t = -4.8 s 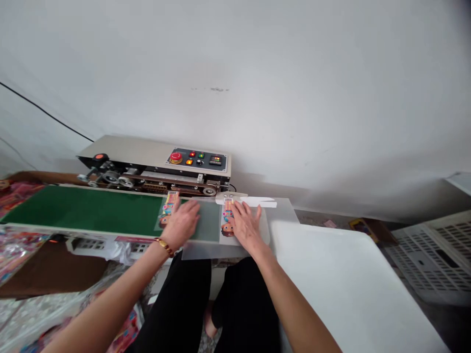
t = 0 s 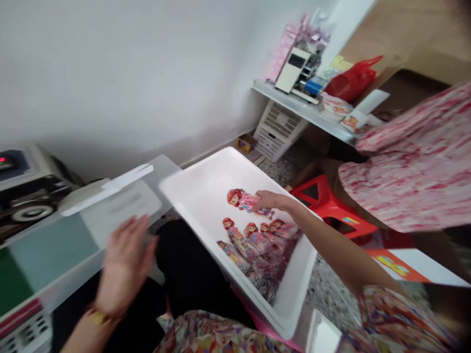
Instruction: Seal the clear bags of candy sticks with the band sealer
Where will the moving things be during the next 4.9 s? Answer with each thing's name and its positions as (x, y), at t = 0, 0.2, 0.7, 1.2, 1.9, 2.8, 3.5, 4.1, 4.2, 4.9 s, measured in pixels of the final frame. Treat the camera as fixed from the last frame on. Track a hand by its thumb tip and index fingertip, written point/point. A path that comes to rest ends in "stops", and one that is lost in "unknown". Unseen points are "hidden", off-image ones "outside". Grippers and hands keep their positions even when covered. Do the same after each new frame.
bunch of candy stick bags: (249, 202) (188, 218) (89, 223) (102, 211) (111, 215) (117, 210) (120, 209) (107, 219) (101, 219) (98, 223)
clear bag of candy sticks: hidden hidden hidden hidden hidden hidden (67, 228) (12, 265) outside hidden
left hand: (157, 242)/(152, 219) (186, 229)/(188, 203) (102, 226)/(106, 214) (98, 213)/(71, 209) (98, 220)/(99, 210) (92, 229)/(85, 211) (102, 224)/(99, 208) (17, 268)/(18, 250) (12, 267)/(15, 251) (20, 261)/(25, 245)
right hand: (255, 209)/(255, 202) (193, 227)/(191, 212) (100, 219)/(99, 202) (85, 205)/(99, 201) (112, 206)/(102, 197) (109, 209)/(101, 207) (107, 207)/(101, 206) (86, 218)/(81, 214) (74, 221)/(70, 216) (88, 220)/(81, 212)

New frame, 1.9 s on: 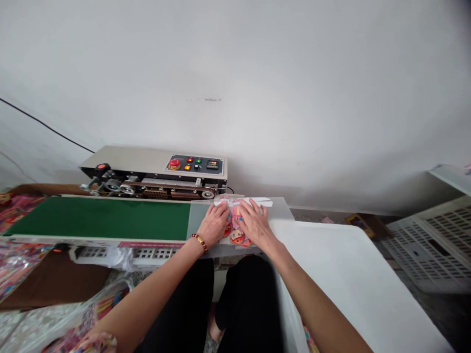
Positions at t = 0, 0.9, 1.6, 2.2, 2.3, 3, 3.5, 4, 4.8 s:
bunch of candy stick bags: (234, 222) (240, 221) (243, 222) (231, 222) (229, 220) (226, 222) (239, 220) (222, 219) (223, 218)
clear bag of candy sticks: hidden (217, 218) (66, 207) (66, 207) (66, 207) hidden hidden hidden hidden
clear bag of candy sticks: hidden hidden (224, 219) (187, 214) (175, 213) (90, 209) hidden hidden hidden
clear bag of candy sticks: hidden hidden hidden hidden hidden (188, 216) (128, 212) (128, 212) hidden
clear bag of candy sticks: hidden hidden hidden hidden hidden hidden (215, 216) (159, 213) (159, 213)
left hand: (227, 220)/(229, 212) (220, 222)/(224, 208) (227, 224)/(231, 211) (187, 217)/(191, 208) (188, 216)/(192, 208) (191, 216)/(195, 208) (215, 223)/(220, 212) (214, 222)/(220, 212) (221, 224)/(226, 212)
right hand: (240, 217)/(237, 206) (238, 218)/(233, 212) (239, 216)/(234, 211) (225, 214)/(222, 208) (220, 212)/(218, 206) (225, 217)/(223, 208) (242, 221)/(238, 211) (228, 215)/(223, 207) (226, 201)/(221, 202)

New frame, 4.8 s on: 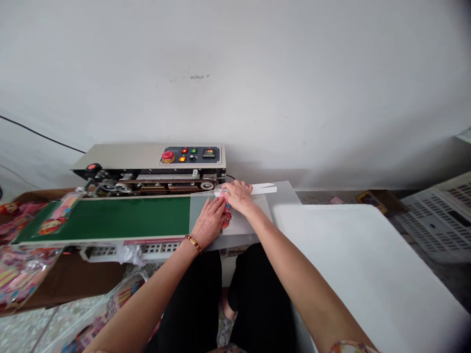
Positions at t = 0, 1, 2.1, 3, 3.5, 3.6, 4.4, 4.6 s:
bunch of candy stick bags: hidden hidden hidden hidden outside outside (278, 241) (244, 199)
right hand: (227, 191)/(222, 192) outside unknown

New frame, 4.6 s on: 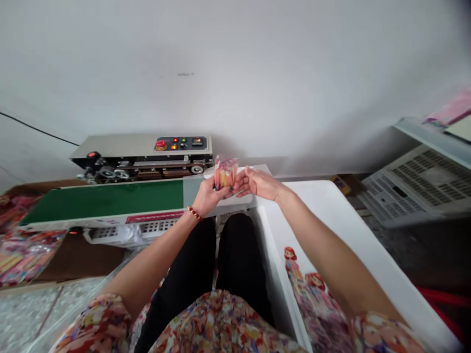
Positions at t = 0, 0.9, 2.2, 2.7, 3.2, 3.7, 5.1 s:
bunch of candy stick bags: (225, 175) (227, 190) (226, 189) (235, 190) (225, 191) stops
clear bag of candy sticks: hidden hidden (200, 191) (145, 195) (145, 195) hidden hidden
clear bag of candy sticks: hidden hidden hidden (214, 189) (167, 194) (113, 193) hidden
left hand: (230, 191)/(227, 191) (216, 188)/(216, 180) (199, 192)/(204, 184) (215, 191)/(218, 182) (190, 190)/(195, 184) (190, 195)/(194, 182) (189, 195)/(195, 185)
right hand: (241, 173)/(239, 185) (231, 187)/(238, 181) (218, 191)/(216, 185) (227, 187)/(224, 181) (210, 189)/(208, 181) (219, 188)/(218, 182) (222, 188)/(220, 180)

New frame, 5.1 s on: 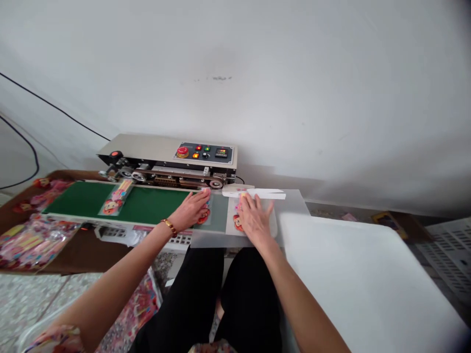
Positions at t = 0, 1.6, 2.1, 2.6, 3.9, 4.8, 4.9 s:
bunch of candy stick bags: hidden outside outside outside (250, 214) (238, 212) (232, 211)
clear bag of candy sticks: hidden hidden hidden hidden hidden (197, 206) (186, 204)
left hand: (203, 209)/(211, 198) (283, 302)/(287, 290) (282, 298)/(286, 284) (306, 303)/(320, 286) (244, 215)/(249, 200) (196, 202)/(203, 194) (197, 202)/(205, 195)
right hand: (242, 208)/(240, 197) outside unknown

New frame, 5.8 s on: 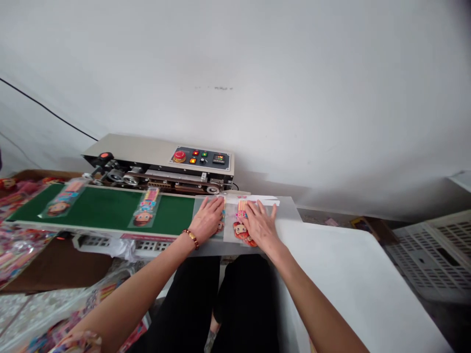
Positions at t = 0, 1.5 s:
left hand: (220, 217)/(228, 203) (205, 212)/(211, 201)

